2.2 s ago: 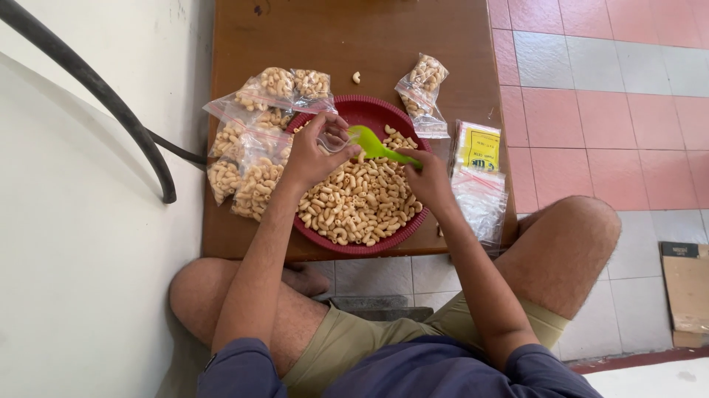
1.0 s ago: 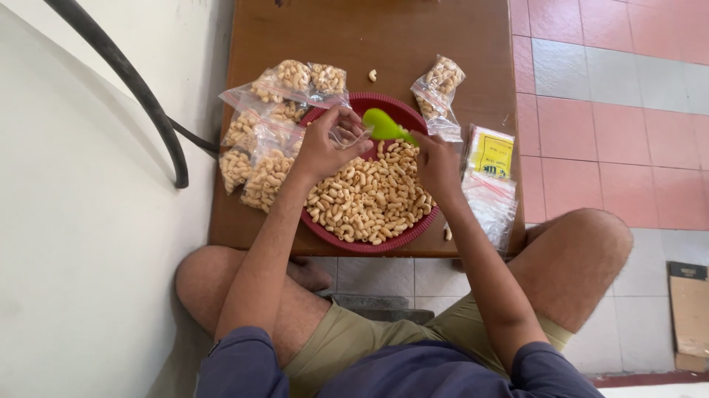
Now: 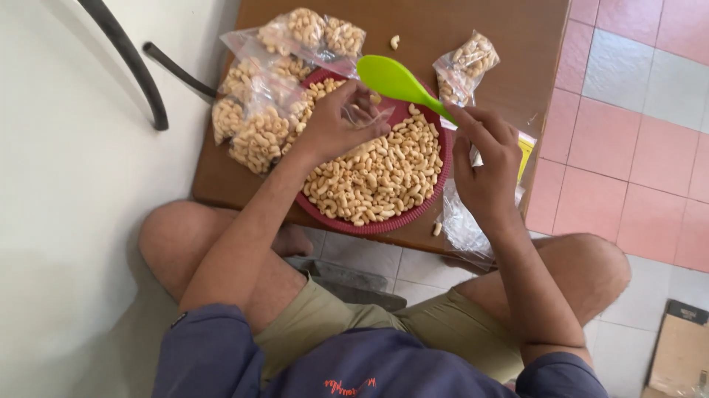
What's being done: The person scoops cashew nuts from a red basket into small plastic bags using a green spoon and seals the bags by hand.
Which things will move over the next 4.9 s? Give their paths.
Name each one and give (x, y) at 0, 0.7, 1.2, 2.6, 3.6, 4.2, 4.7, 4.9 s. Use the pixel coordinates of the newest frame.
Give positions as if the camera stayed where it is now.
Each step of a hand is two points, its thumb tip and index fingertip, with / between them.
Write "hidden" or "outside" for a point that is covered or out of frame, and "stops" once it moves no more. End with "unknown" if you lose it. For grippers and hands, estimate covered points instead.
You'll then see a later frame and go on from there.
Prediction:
green plastic spoon: (404, 87) (410, 128) (424, 120) (439, 83) (434, 101) (433, 100) (399, 133) (421, 104)
small clear zip bag: (367, 113) (368, 110) (371, 108) (382, 116) (372, 108) (375, 107) (358, 103) (357, 101)
left hand: (388, 131)/(374, 102) (392, 120)/(381, 97) (393, 120)/(381, 99) (402, 125)/(391, 103) (392, 118)/(381, 97) (395, 117)/(383, 94) (377, 110)/(367, 89) (378, 110)/(366, 87)
right hand: (466, 131)/(446, 103) (446, 144)/(430, 128) (463, 139)/(446, 124) (479, 128)/(474, 102) (472, 138)/(461, 113) (460, 136)/(455, 112) (431, 153)/(418, 138) (457, 138)/(448, 116)

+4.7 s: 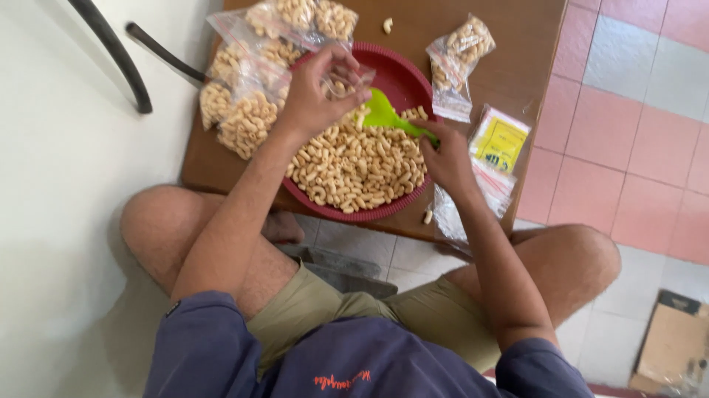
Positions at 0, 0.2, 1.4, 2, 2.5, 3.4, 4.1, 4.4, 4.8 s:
green plastic spoon: (391, 117) (414, 86) (386, 115) (395, 67) (389, 97) (385, 68) (362, 110) (377, 95) (400, 75)
small clear zip bag: (347, 84) (345, 83) (345, 83) (359, 86) (343, 79) (355, 84) (331, 73) (325, 75) (343, 85)
left hand: (366, 92)/(356, 70) (367, 92)/(354, 67) (368, 90)/(354, 66) (382, 105)/(363, 85) (367, 84)/(354, 59) (379, 99)/(360, 71) (356, 74)/(342, 53) (352, 80)/(334, 59) (367, 99)/(351, 75)
right hand: (423, 138)/(410, 123) (449, 122)/(441, 100) (417, 140)/(406, 121) (447, 118)/(441, 95) (421, 128)/(410, 106) (446, 124)/(439, 99) (400, 129)/(389, 113) (424, 124)/(413, 105) (450, 116)/(443, 93)

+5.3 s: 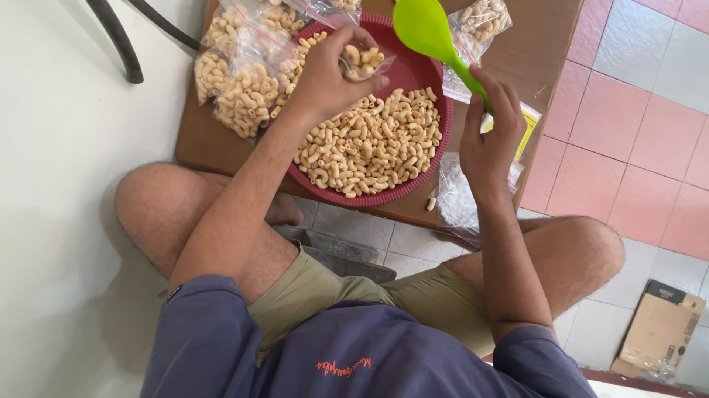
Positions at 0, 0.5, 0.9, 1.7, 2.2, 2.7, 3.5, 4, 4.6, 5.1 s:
green plastic spoon: (436, 44) (414, 80) (440, 84) stops
small clear zip bag: (363, 64) (362, 73) (394, 102) (391, 103) (394, 102) (397, 108) (404, 113) (403, 116) (399, 128) (405, 111)
left hand: (389, 83)/(373, 51) (388, 61)/(374, 41) (416, 129)/(411, 59) (407, 112)/(391, 69) (395, 113)/(387, 80) (400, 118)/(394, 83) (405, 107)/(403, 93) (406, 110)/(404, 88) (400, 98)/(388, 75) (397, 95)/(389, 66)
right hand: (479, 94)/(474, 68) (433, 115)/(444, 94) (377, 141)/(390, 105) (393, 128)/(382, 126) (412, 110)/(387, 115) (418, 107)/(404, 108) (415, 106)/(406, 119) (414, 104)/(406, 118) (426, 106)/(409, 119) (412, 116)/(409, 101)

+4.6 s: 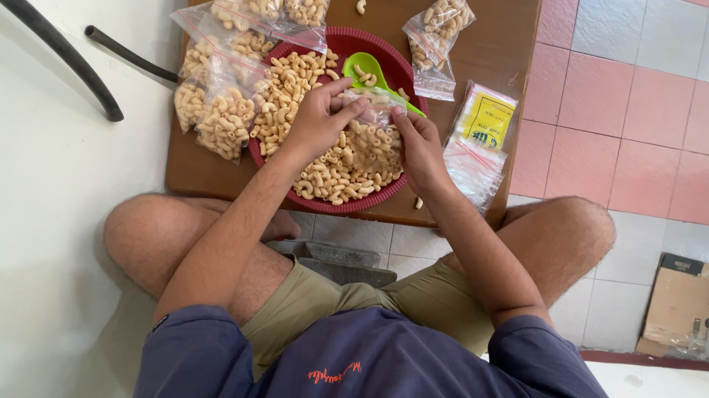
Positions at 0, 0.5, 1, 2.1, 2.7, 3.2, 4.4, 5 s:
small clear zip bag: (372, 130) (375, 113) (368, 119) (365, 131) (369, 118) (382, 109) (384, 121) (386, 120)
left hand: (368, 102)/(357, 81) (364, 99)/(354, 73) (359, 95)/(349, 73) (376, 113)/(362, 96) (365, 106)/(361, 96) (368, 99)/(367, 92) (381, 114)/(386, 110) (382, 109)/(387, 107)
right hand: (394, 106)/(380, 120) (382, 117)/(380, 103) (387, 113)/(375, 115) (376, 113)/(370, 126) (375, 119)/(375, 121) (388, 107)/(407, 84) (390, 114)/(388, 112) (390, 113)/(392, 112)

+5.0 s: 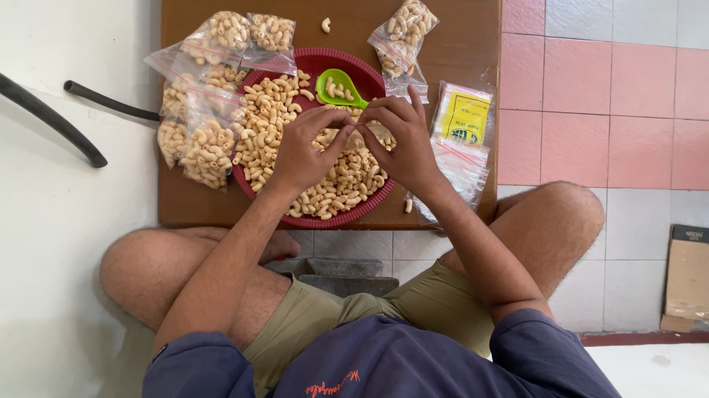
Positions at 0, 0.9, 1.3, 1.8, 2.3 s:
small clear zip bag: (357, 135) (357, 132) (358, 132) (354, 126) (357, 120)
left hand: (350, 126)/(355, 123) (344, 125)/(345, 121) (352, 128)/(351, 121) (344, 120)/(344, 113) (338, 115)/(340, 110)
right hand: (360, 127)/(362, 126) (366, 120)/(369, 119) (363, 125)/(365, 122) (375, 112)/(375, 112) (382, 105)/(383, 107)

